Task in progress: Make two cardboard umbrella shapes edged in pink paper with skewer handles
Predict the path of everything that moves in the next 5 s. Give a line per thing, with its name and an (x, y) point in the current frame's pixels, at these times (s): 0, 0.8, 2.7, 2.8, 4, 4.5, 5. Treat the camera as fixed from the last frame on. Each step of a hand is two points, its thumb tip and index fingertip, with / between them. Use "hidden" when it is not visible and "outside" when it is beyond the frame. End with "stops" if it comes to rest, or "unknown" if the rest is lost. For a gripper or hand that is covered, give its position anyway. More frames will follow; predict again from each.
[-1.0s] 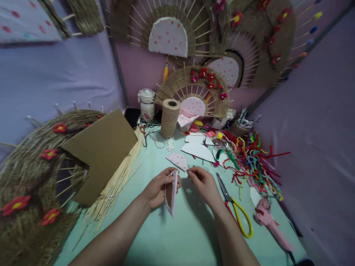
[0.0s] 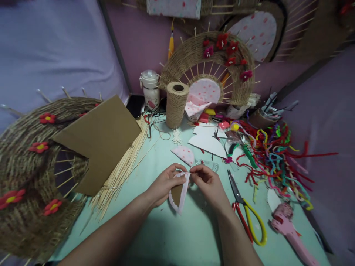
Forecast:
pink-edged cardboard semicircle: (179, 192) (175, 184) (179, 178) (179, 179) (180, 170) (181, 170) (178, 172)
left hand: (188, 179)/(185, 172) (179, 169)/(174, 163) unknown
right hand: (191, 174)/(190, 172) (181, 183)/(183, 179) (187, 183)/(187, 186) (187, 183)/(187, 186) (185, 173)/(186, 172) (186, 175)/(187, 176) (184, 176)/(184, 177)

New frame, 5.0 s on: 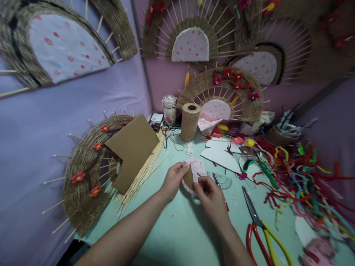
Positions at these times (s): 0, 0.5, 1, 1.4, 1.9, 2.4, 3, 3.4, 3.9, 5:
pink-edged cardboard semicircle: (190, 178) (188, 188) (185, 194) (184, 194) (182, 193) (181, 195) (184, 184) (185, 183) (185, 181) (187, 187)
small thin stick: hidden (201, 175) hidden hidden hidden hidden (199, 175) (200, 174) (209, 174) (208, 175)
left hand: (190, 166)/(190, 168) (197, 175)/(196, 176) (197, 189)/(198, 188) (196, 189)/(196, 189) (195, 188)/(195, 187) (195, 190)/(194, 189) (194, 174)/(194, 176) (193, 173)/(195, 172) (192, 171)/(194, 170) (192, 175)/(197, 173)
right hand: (195, 182)/(196, 184) (207, 176)/(203, 175) (201, 187)/(201, 188) (200, 189)/(200, 190) (199, 189)/(199, 190) (199, 191)/(198, 192) (201, 183)/(200, 176) (206, 180)/(200, 173) (213, 180)/(208, 176) (212, 174)/(209, 178)

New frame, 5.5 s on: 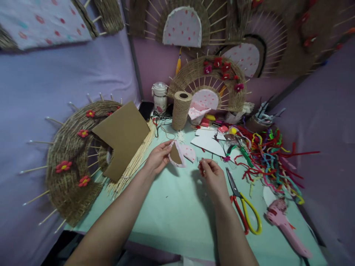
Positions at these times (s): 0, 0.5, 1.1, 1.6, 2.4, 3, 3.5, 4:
pink-edged cardboard semicircle: (176, 154) (177, 179) (179, 180) (179, 180) (179, 180) (178, 170) (176, 158) (176, 158)
pink-edged cardboard semicircle: (189, 152) (189, 152) (187, 151) (197, 153) (208, 165) (211, 208) (192, 195) (194, 194)
small thin stick: (199, 160) (201, 168) hidden hidden hidden hidden hidden hidden
left hand: (175, 147)/(175, 142) (186, 170)/(189, 169) (182, 153)/(184, 154) (173, 145)/(174, 146) (184, 165)/(183, 156) (175, 176)/(180, 155) (177, 184)/(178, 166) (189, 202)/(195, 181)
right hand: (201, 160)/(200, 165) (205, 169)/(203, 173) (191, 158)/(195, 150) (199, 151)/(191, 152) (213, 164)/(205, 160) (215, 206)/(209, 196) (207, 218)/(202, 209) (214, 197)/(213, 187)

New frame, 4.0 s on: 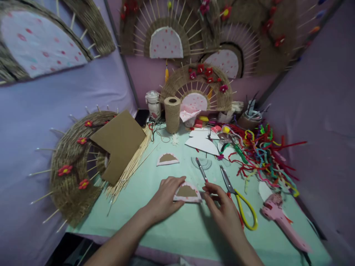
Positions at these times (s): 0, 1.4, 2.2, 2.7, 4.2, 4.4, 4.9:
bundle of short wooden skewers: hidden hidden hidden (192, 131) (177, 159) (158, 171) (154, 175)
left hand: (182, 200)/(187, 179) (191, 132)/(189, 130) (192, 129)/(194, 128) (186, 133)/(188, 133) (174, 167)/(179, 156) (159, 178)/(164, 168) (156, 180)/(160, 178)
right hand: (204, 193)/(204, 185) (198, 127)/(198, 123) (199, 122)/(199, 118) (196, 130)/(194, 126) (171, 164)/(171, 165) (157, 178)/(156, 167) (152, 181)/(149, 172)

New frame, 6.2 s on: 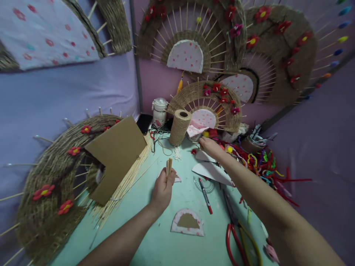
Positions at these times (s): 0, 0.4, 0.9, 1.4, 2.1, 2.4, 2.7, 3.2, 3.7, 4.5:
bundle of short wooden skewers: (169, 168) (172, 180) (158, 213) (158, 211) (160, 206) (159, 203) (160, 204) (158, 202) (171, 193) (193, 182)
left hand: (173, 172)/(175, 173) (177, 181)/(181, 178) (162, 210)/(164, 200) (167, 214)/(166, 204) (164, 215)/(170, 208) (164, 213)/(170, 209) (166, 211)/(170, 204) (165, 209)/(168, 203) (176, 205)/(175, 208) (198, 189)/(196, 190)
right hand: (197, 145)/(197, 142) (188, 186)/(187, 188) (164, 208)/(160, 207) (147, 227)/(146, 206) (150, 214)/(145, 205) (150, 211)/(145, 204) (150, 214)/(148, 200) (154, 209)/(144, 204) (164, 199)/(155, 194) (197, 179)/(196, 180)

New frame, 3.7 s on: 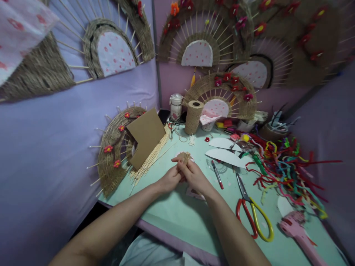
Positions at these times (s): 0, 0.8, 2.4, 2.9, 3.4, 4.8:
bundle of short wooden skewers: (185, 160) (204, 157) (203, 155) (200, 152) (197, 150) (180, 167)
left hand: (188, 169)/(188, 173) (207, 161)/(207, 165) (201, 161)/(202, 163) unknown
right hand: (179, 162)/(173, 160) (206, 154)/(206, 156) (204, 156)/(204, 158) (234, 148)/(231, 152) (222, 113)/(222, 113) (177, 167)/(172, 173)

